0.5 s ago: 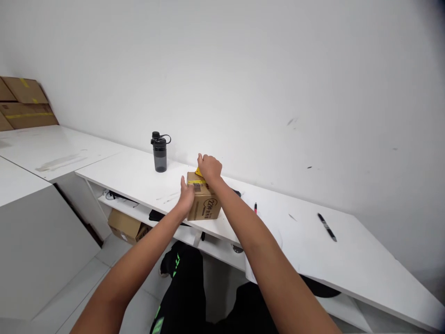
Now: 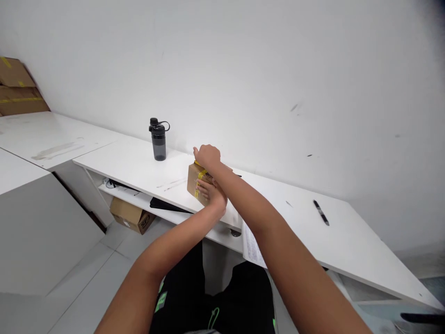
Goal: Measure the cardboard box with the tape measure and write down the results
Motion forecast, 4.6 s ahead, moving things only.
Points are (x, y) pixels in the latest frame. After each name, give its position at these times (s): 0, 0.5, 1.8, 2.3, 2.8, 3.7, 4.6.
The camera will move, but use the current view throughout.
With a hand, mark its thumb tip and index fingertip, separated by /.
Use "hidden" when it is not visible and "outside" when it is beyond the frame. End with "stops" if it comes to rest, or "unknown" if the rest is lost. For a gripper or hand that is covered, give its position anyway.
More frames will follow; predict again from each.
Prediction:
small cardboard box with yellow tape: (200, 184) (210, 184) stops
yellow tape measure: (199, 163) (200, 162) (200, 164) (228, 174) (228, 172) (200, 159) (201, 154)
left hand: (217, 177)/(215, 172) (195, 165)/(188, 160) (195, 165)/(198, 160) (197, 164)/(199, 161) (196, 163)/(198, 160) (195, 163)/(193, 155) (196, 163)/(198, 160)
right hand: (196, 146)/(201, 155) (199, 146)/(204, 152) (199, 151)/(201, 155) (228, 163)/(232, 169) (228, 162)/(230, 167) (200, 146)/(203, 150) (197, 149)/(201, 152)

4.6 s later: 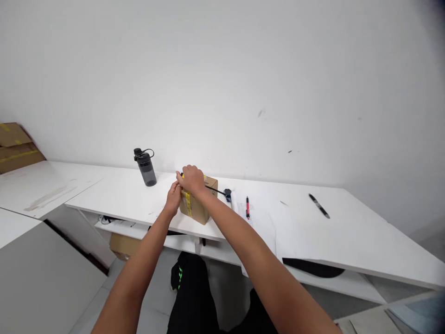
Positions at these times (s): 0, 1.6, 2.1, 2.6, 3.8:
small cardboard box with yellow tape: (198, 200) (186, 207) (186, 218) (190, 221) (188, 210)
yellow tape measure: (183, 176) (175, 185) (176, 198) (169, 199) (206, 190)
left hand: (181, 185)/(183, 181) (162, 207)/(163, 200) (166, 210)/(166, 209) (167, 209)/(162, 201) (165, 205)/(167, 197)
right hand: (178, 172)/(183, 174) (166, 170)/(174, 178) (165, 189)/(173, 193) (154, 194)/(162, 194) (198, 185)/(204, 189)

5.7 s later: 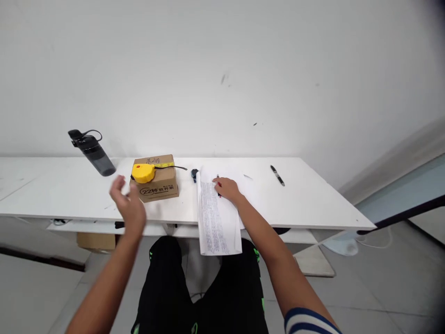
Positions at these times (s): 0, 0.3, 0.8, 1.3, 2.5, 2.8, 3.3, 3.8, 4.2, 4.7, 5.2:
small cardboard box with yellow tape: (156, 179) (156, 179) (156, 179) (156, 179) (156, 179) (156, 179) (156, 179) (156, 179) (156, 179) (158, 187) (162, 188)
red pen: (218, 184) (221, 172) (227, 179) (228, 177) (228, 177) (229, 177) (229, 176) (230, 177) (235, 185) (227, 185) (219, 186)
right hand: (216, 185)/(213, 183) (225, 174)/(222, 171) (219, 172)/(217, 179) (217, 178)/(222, 185) (218, 178)/(224, 185) (218, 178)/(224, 185) (218, 179)/(225, 185) (219, 179)/(226, 185) (225, 175)/(225, 177) (175, 181)/(175, 162) (135, 172)/(137, 164)

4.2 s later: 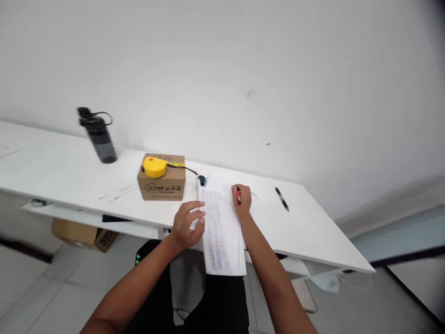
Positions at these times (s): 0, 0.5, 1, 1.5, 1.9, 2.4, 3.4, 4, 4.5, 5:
small cardboard box with yellow tape: (163, 178) (158, 184) (162, 186) (161, 188) (161, 182) (162, 187) (162, 185) (160, 183) (159, 184) (159, 192)
yellow tape measure: (154, 167) (154, 167) (148, 158) (140, 162) (139, 158) (138, 163) (168, 163) (163, 162) (142, 160) (150, 161)
red pen: (238, 196) (232, 195) (224, 194) (215, 193) stops
left hand: (200, 212)/(204, 207) (133, 171)/(132, 166) (137, 175)/(137, 168) (138, 175)/(125, 167) (137, 175)/(133, 166) (138, 176)/(135, 166) (138, 174)/(138, 166) (136, 173)/(136, 164) (135, 172)/(134, 162) (139, 176)/(113, 169)
right hand: (231, 184)/(229, 186) (182, 182)/(186, 161) (137, 164)/(140, 155) (132, 164)/(135, 146) (127, 159)/(135, 147) (128, 163)/(132, 146) (158, 168)/(165, 145) (152, 165)/(157, 145) (134, 164)/(136, 145) (143, 154)/(147, 147)

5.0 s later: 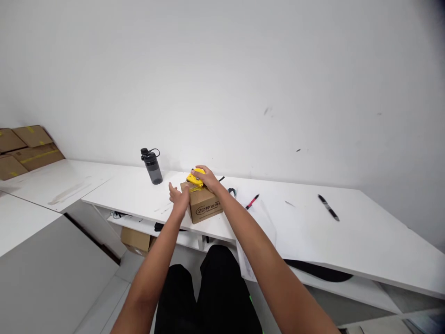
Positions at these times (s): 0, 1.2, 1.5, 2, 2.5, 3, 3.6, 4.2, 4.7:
small cardboard box with yellow tape: (204, 200) (196, 207) stops
yellow tape measure: (197, 177) (183, 186) (190, 187) (227, 190) (185, 186) (189, 182) (196, 178) (195, 177) (185, 187)
left hand: (190, 188)/(173, 184) (184, 198)/(179, 187) (184, 198)/(181, 189) (182, 198)/(181, 189) (181, 198)/(179, 190) (183, 199)/(179, 191) (183, 199)/(180, 191) (183, 199)/(180, 192) (184, 198)/(174, 190)
right hand: (193, 172)/(194, 167) (176, 187)/(180, 180) (185, 188)/(187, 181) (221, 191)/(224, 184) (178, 188)/(182, 180) (185, 175)/(192, 172) (197, 169)/(201, 168) (196, 169)/(201, 168) (180, 185)/(184, 172)

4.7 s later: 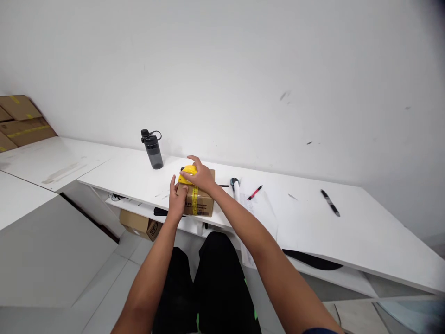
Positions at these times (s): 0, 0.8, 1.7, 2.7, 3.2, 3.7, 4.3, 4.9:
small cardboard box with yellow tape: (199, 194) (199, 192) (190, 195) (191, 195) (192, 195) (191, 198) (192, 189) (194, 193)
yellow tape measure: (188, 174) (234, 185) (197, 168) (218, 182) (205, 179) (185, 170) (216, 173) (219, 179)
left hand: (185, 185)/(174, 176) (184, 185)/(182, 177) (187, 195)/(165, 189) (183, 185)/(178, 175) (182, 185)/(177, 176) (179, 184)/(176, 184) (187, 188)/(177, 173) (192, 204)/(184, 182)
right hand: (183, 172)/(187, 158) (227, 187)/(235, 167) (190, 164)/(201, 151) (209, 186)/(215, 167) (197, 181)/(205, 160) (181, 175)/(185, 155) (216, 165)/(212, 167) (216, 172)/(217, 173)

